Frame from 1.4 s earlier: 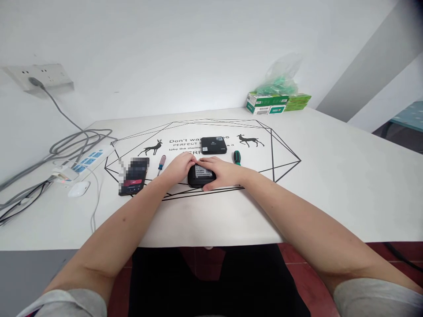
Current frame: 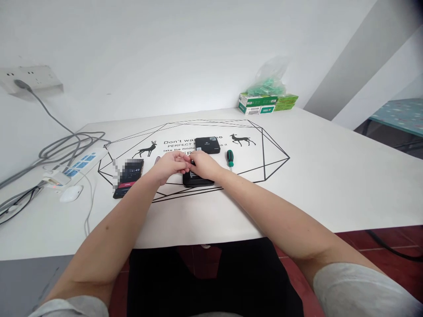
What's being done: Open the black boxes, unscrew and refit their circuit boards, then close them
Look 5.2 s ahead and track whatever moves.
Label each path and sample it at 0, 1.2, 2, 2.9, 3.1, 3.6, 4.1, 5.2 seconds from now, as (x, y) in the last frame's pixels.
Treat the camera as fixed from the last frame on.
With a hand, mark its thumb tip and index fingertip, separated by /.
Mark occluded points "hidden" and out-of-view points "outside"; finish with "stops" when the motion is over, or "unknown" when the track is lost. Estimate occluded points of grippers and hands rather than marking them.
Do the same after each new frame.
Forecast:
left hand: (191, 168)/(188, 161) (193, 180)/(191, 174) (172, 162)/(175, 161) (172, 161)/(172, 164) (172, 161)/(173, 164) (175, 160)/(179, 163) (186, 161)/(190, 160) (191, 191)/(193, 162)
right hand: (186, 164)/(189, 167) (202, 160)/(201, 161) (205, 162)/(204, 165) (204, 157)/(203, 160) (201, 177)/(199, 163) (205, 192)/(195, 162) (205, 191)/(194, 162) (218, 152)/(227, 148)

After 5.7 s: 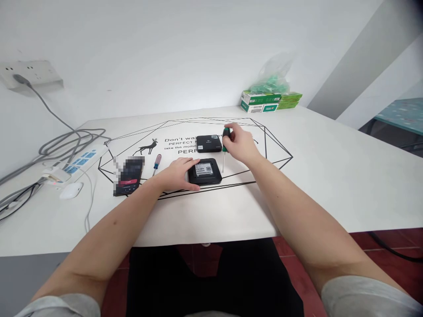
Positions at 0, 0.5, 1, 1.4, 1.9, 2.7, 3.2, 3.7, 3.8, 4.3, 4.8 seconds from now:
green and black screwdriver: (226, 140) (221, 137) (214, 139) (216, 140) (214, 142) (218, 140) (214, 141) (215, 140) (214, 140) (217, 140) (214, 141)
right hand: (224, 138)/(223, 129) (218, 136)/(220, 121) (211, 140)/(210, 125) (213, 138)/(216, 129) (219, 135)/(209, 129) (215, 136)/(217, 128) (215, 135)/(213, 128) (220, 133)/(211, 126) (219, 133)/(210, 126) (212, 139)/(216, 129) (211, 142)/(210, 127)

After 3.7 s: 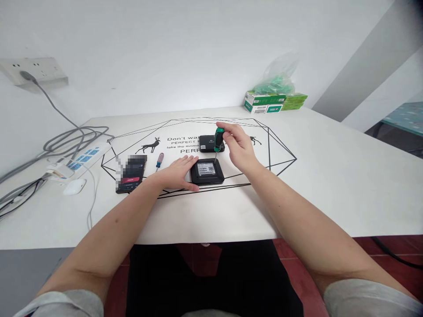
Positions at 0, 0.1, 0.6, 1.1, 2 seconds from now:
green and black screwdriver: (219, 140) (218, 140) (221, 141) (217, 141) (212, 147)
right hand: (224, 133)/(215, 126) (223, 133)/(214, 126) (215, 139)/(220, 129) (214, 142)/(213, 127) (206, 150)/(212, 128)

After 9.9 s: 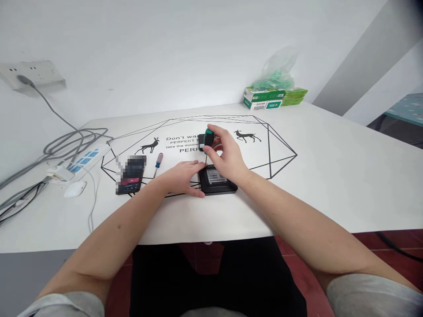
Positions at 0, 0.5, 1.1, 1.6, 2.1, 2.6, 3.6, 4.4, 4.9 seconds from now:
green and black screwdriver: (208, 142) (207, 144) (209, 147) (208, 145) (207, 145) (210, 147) (210, 146) (209, 146) (230, 133)
right hand: (205, 149)/(204, 127) (209, 145)/(205, 129) (203, 151)/(205, 134) (206, 148)/(205, 135) (208, 144)/(206, 133) (204, 147)/(208, 135) (206, 147)/(209, 135) (203, 148)/(204, 133) (223, 131)/(223, 117)

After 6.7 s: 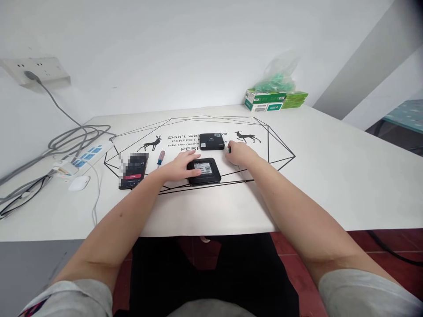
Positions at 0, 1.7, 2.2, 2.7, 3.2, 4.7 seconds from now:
black box with white label: (204, 171) hidden (212, 173) stops
green and black screwdriver: (230, 150) (206, 152) (204, 154) stops
right hand: (229, 156)/(228, 149) (201, 155)/(203, 139) (208, 147)/(205, 142) (203, 153)/(201, 145) (206, 152)/(201, 146) (203, 154)/(206, 146)

